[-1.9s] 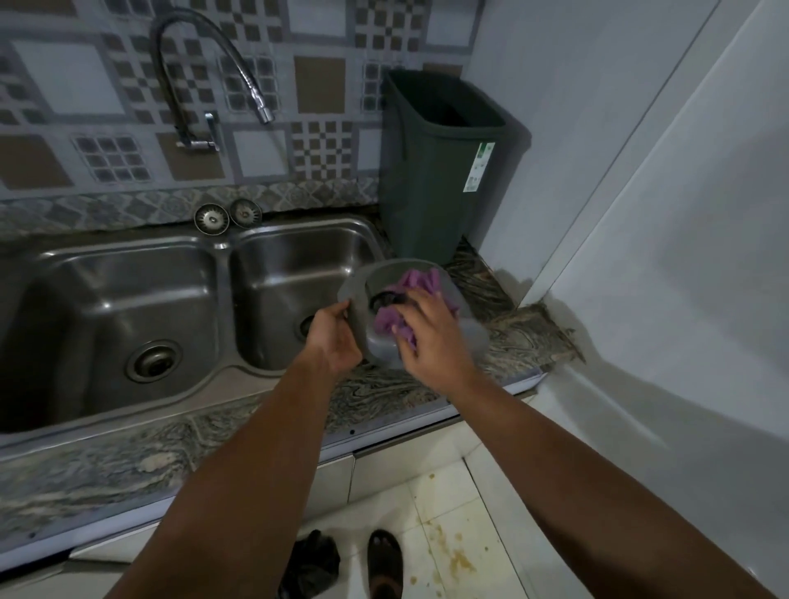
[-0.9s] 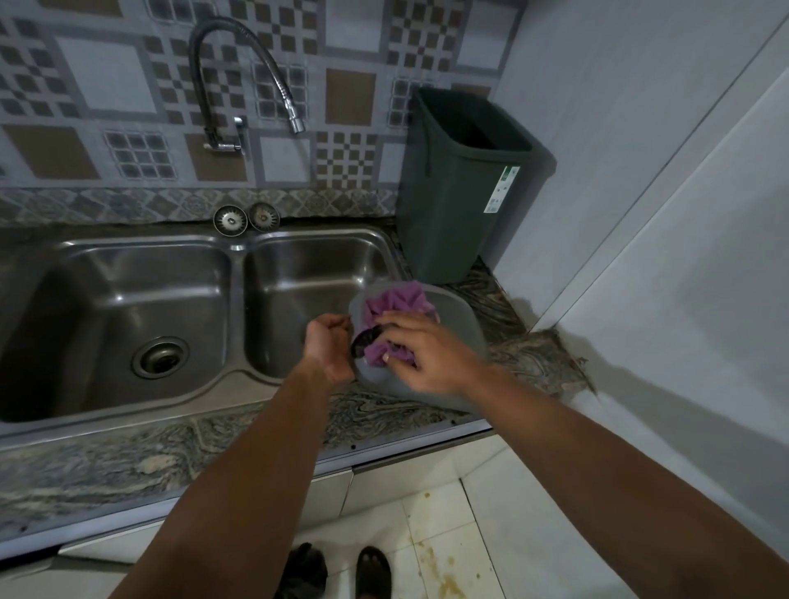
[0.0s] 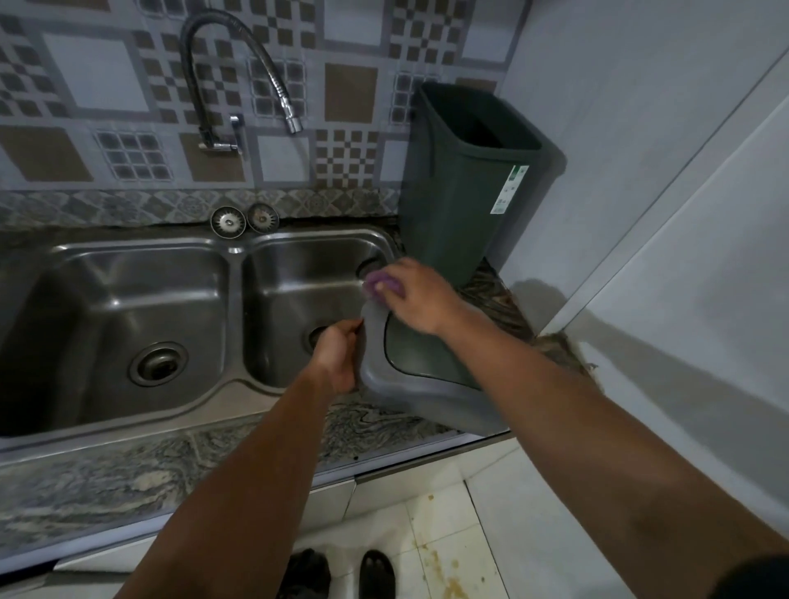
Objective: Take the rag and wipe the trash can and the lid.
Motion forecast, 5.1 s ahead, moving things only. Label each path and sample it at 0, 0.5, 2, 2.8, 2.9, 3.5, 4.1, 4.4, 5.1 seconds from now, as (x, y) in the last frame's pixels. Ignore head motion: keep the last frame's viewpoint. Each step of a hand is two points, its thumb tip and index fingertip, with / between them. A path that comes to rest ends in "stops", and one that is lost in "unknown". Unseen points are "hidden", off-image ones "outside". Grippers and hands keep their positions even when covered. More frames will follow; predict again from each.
gray and green trash can lid: (429, 358) (417, 349) (430, 366) (435, 337) (434, 330) (436, 338) (442, 345) (426, 348) (424, 347)
purple rag: (381, 284) (474, 289) (502, 298) (489, 268) (481, 259) (456, 239) (449, 230) (419, 261) (441, 261)
left hand: (363, 325)/(387, 327) (358, 305)/(377, 313) (390, 421)/(387, 388) (408, 373)/(406, 346) (412, 348)/(408, 319) (432, 307)/(435, 285) (418, 276)/(438, 290) (388, 270)/(418, 280) (386, 271)/(410, 286)
right hand: (381, 294)/(372, 290) (471, 287)/(468, 300) (506, 299)/(502, 304) (489, 274)/(486, 278) (479, 265)/(473, 268) (457, 247)/(453, 245) (447, 238)/(445, 241) (419, 275)/(414, 260) (445, 272)/(433, 261)

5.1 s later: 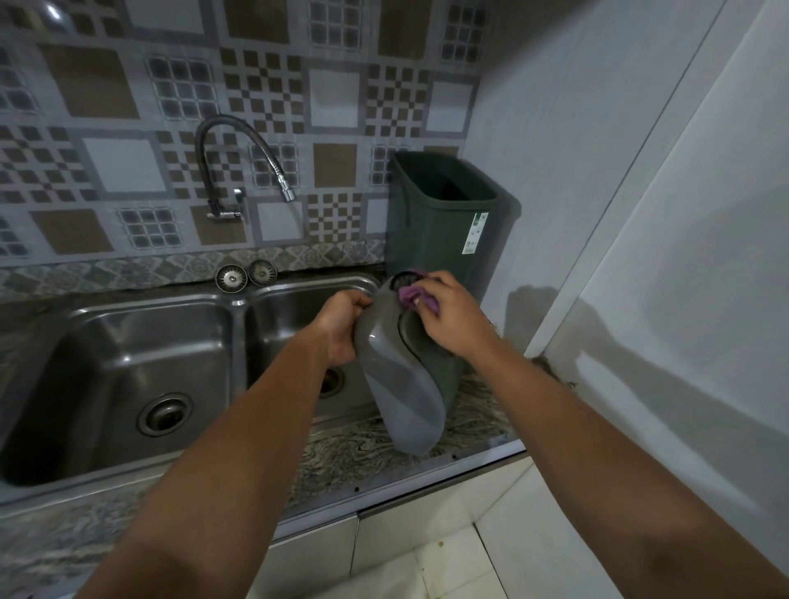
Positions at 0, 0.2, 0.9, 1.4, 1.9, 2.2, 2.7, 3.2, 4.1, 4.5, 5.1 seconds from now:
gray and green trash can lid: (407, 368) (418, 362) (408, 381) (403, 362) (380, 361) (377, 366) (386, 360) (385, 377) (376, 369) (377, 352) (379, 344)
purple rag: (415, 294) (412, 279) (398, 304) (447, 299) (433, 329) (457, 387) (478, 367) (477, 365) (479, 398) (471, 332) (435, 369)
left hand: (370, 305)/(392, 316) (376, 291)/(399, 307) (339, 256)/(410, 304) (370, 302)/(389, 311) (327, 320)/(349, 325) (308, 335)/(329, 336) (334, 323)/(334, 339) (326, 350)/(325, 381) (317, 350)/(328, 379) (312, 340)/(330, 365) (327, 330)/(324, 355)
right hand: (420, 303)/(409, 294) (418, 284)/(404, 281) (393, 332)/(381, 320) (460, 277)/(456, 266) (427, 331)/(429, 326) (463, 368)/(454, 380) (469, 342)/(465, 345) (465, 356)/(460, 348) (482, 377)/(473, 380) (468, 339)/(463, 332) (426, 371)/(426, 377)

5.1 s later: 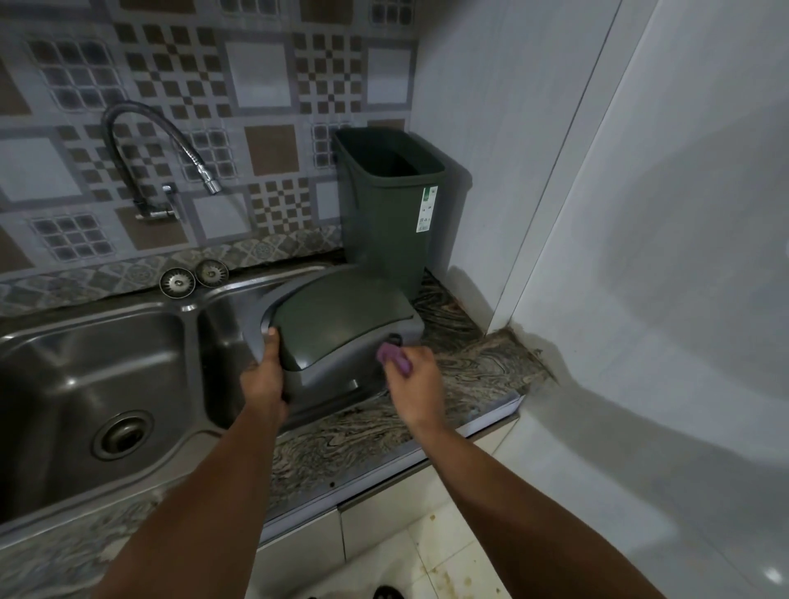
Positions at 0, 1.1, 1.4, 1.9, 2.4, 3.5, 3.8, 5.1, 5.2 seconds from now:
gray and green trash can lid: (335, 336) (329, 323) (343, 341) (344, 339) (351, 315) (370, 360) (361, 377) (388, 376) (390, 376)
purple rag: (393, 356) (418, 290) (337, 339) (389, 325) (388, 308) (397, 326) (422, 353) (431, 354) (432, 368)
left hand: (276, 328)/(279, 354) (269, 321)/(285, 334) (284, 330)/(291, 348) (311, 329)/(321, 339) (328, 314)/(352, 308) (308, 332)/(327, 336) (307, 368)/(299, 374) (373, 376)/(344, 353) (374, 376)/(343, 350)
right hand: (384, 359)/(385, 365) (413, 298)/(408, 298) (333, 347)/(321, 342) (388, 336)/(385, 322) (388, 324)/(387, 305) (397, 330)/(388, 322) (425, 352)/(419, 350) (430, 362)/(426, 351) (431, 381)/(430, 367)

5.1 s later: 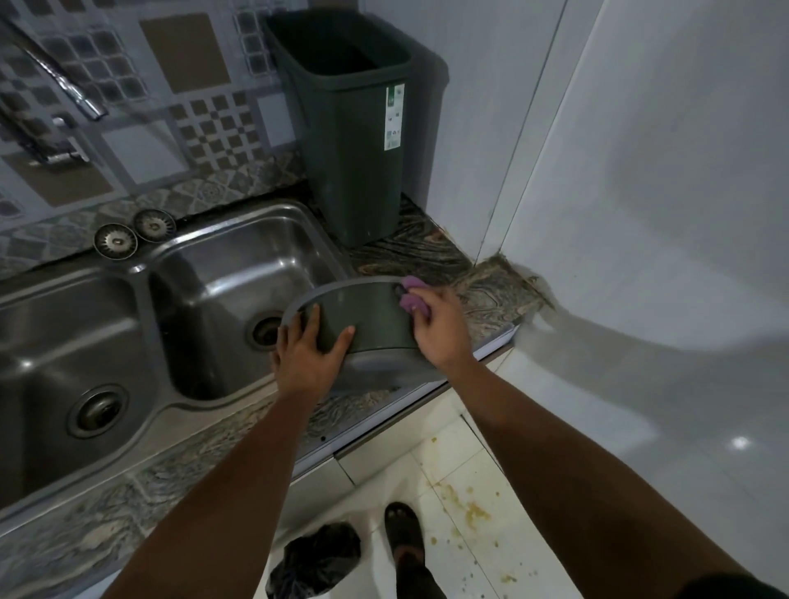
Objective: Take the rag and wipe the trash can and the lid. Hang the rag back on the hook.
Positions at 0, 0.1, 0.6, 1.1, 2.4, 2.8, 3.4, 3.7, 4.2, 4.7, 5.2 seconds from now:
gray and green trash can lid: (364, 329) (365, 329) (369, 324) (373, 327) (396, 302) (406, 285) stops
purple rag: (413, 296) (415, 313) (437, 304) (354, 268) (439, 329) (405, 370) (401, 293) (328, 273) (386, 224) (388, 141) (356, 77)
left hand: (349, 330)/(314, 305) (349, 329)/(313, 303) (353, 323)/(315, 297) (373, 322)/(330, 291) (382, 306)/(347, 301) (370, 279)/(362, 291) (346, 266)/(332, 271) (254, 188)/(256, 208) (354, 196)/(322, 148) outside/(284, 11) outside
right hand: (412, 307)/(407, 293) (415, 327)/(413, 312) (436, 316)/(437, 300) (358, 276)/(346, 281) (430, 343)/(445, 321) (409, 357)/(412, 350) (414, 262)/(401, 265) (405, 206)/(385, 214) (354, 72)/(351, 90) (444, 37)/(422, 10) outside

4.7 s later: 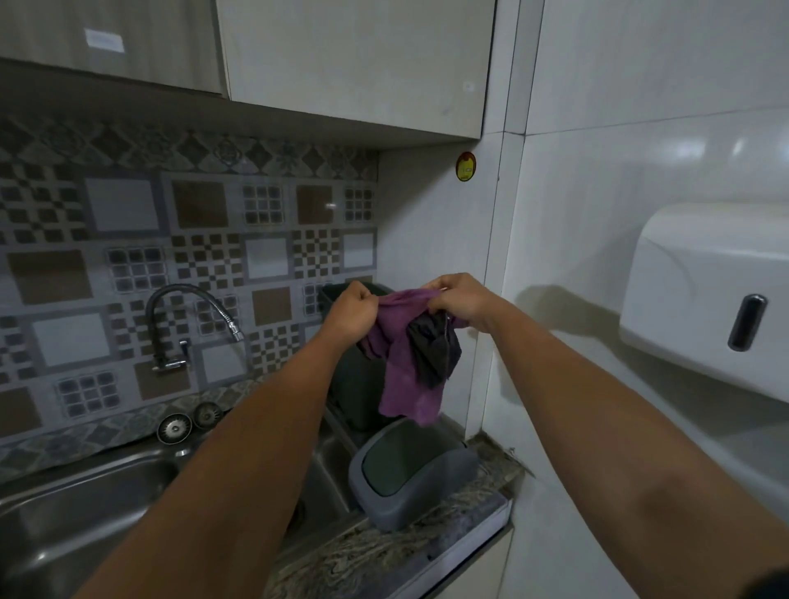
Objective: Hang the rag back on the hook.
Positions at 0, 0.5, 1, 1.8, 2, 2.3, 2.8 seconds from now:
purple rag: (409, 350) (393, 324) (380, 322) (448, 259) (450, 221) (452, 222) (450, 228)
left hand: (368, 296)/(370, 305) (380, 278)/(383, 275) (389, 253)/(393, 244) (428, 210)/(431, 204) (444, 168)/(444, 164) (454, 179)/(458, 176) (433, 225)/(439, 214)
right hand: (431, 312)/(421, 303) (424, 273)/(422, 270) (402, 261)/(405, 266) (461, 195)/(456, 200) (476, 161)/(471, 165) (479, 178)/(475, 177) (456, 226)/(462, 221)

